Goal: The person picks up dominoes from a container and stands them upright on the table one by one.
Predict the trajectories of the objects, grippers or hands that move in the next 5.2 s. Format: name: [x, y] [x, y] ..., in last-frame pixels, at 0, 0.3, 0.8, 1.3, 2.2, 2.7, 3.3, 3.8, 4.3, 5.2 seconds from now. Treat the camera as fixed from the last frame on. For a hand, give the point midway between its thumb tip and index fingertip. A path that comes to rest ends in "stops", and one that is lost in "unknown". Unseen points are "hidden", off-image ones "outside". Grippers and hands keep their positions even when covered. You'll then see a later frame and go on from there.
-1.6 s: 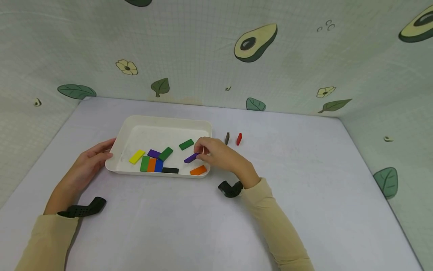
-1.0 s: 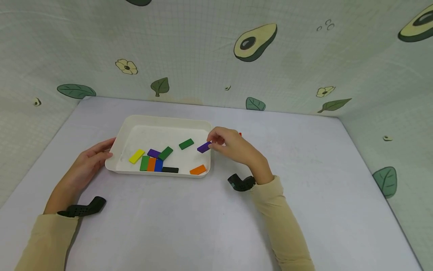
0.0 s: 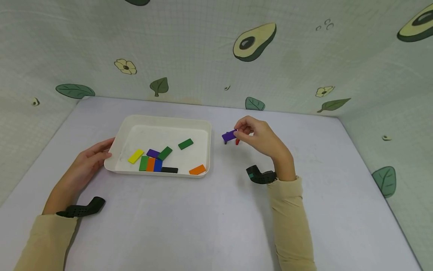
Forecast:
purple domino: [229, 136] [236, 133] [249, 130] [252, 132] [253, 138] [251, 140] stops
right hand: [237, 132] [245, 129] [258, 127] [261, 128] [260, 134] [258, 135] [253, 136] stops

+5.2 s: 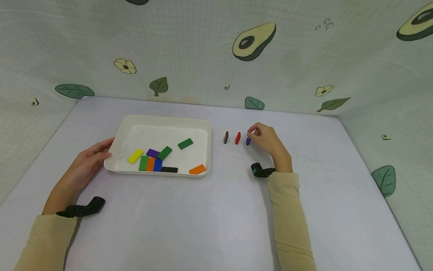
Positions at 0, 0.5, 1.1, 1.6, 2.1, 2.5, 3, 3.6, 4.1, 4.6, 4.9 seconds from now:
right hand: [250, 134] [251, 129] [247, 124] [233, 128] [216, 138] [202, 149] [193, 160] [191, 170] [189, 166] stops

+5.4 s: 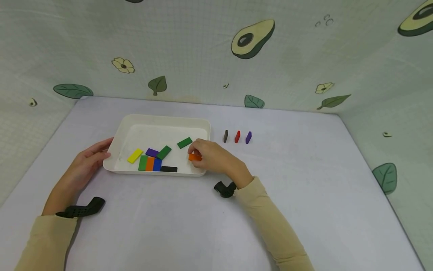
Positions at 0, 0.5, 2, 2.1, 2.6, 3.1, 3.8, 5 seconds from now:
orange domino: [194, 157] [201, 151] [226, 133] [230, 130] [247, 126] [258, 126] [262, 130] [260, 138]
right hand: [192, 160] [199, 153] [227, 136] [230, 133] [249, 125] [260, 124] [265, 129] [264, 136]

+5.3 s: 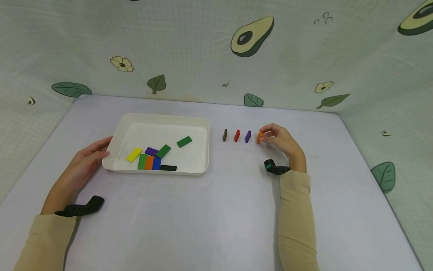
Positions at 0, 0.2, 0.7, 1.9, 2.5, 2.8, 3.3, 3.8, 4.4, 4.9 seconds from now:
right hand: [263, 136] [263, 135] [263, 136] [263, 136] [264, 136] [264, 136] [265, 131] [263, 121] [239, 123] [208, 134]

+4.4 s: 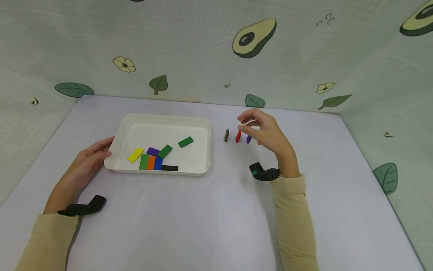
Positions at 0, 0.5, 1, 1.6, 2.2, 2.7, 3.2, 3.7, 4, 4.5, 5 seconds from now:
dark green domino: [165, 151] [165, 151] [165, 151] [165, 151] [165, 152] [167, 155] [168, 156] [169, 155] [173, 151] [181, 141] [197, 126]
right hand: [241, 123] [210, 135] [188, 142] [166, 148] [164, 153] [165, 156] [166, 158] [167, 157] [170, 152] [178, 141] [195, 126]

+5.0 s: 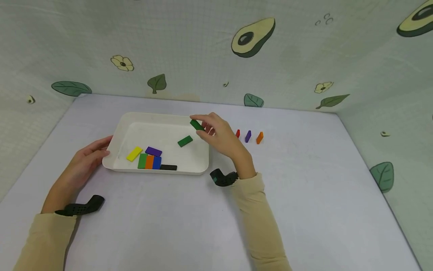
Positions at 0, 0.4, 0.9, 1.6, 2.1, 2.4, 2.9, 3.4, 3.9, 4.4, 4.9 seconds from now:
dark green domino: [196, 125] [212, 117] [237, 116] [262, 114] [277, 118] [278, 124] [275, 132] [273, 136] stops
right hand: [194, 125] [211, 117] [238, 115] [265, 114] [278, 120] [280, 126] [277, 133] [276, 137] stops

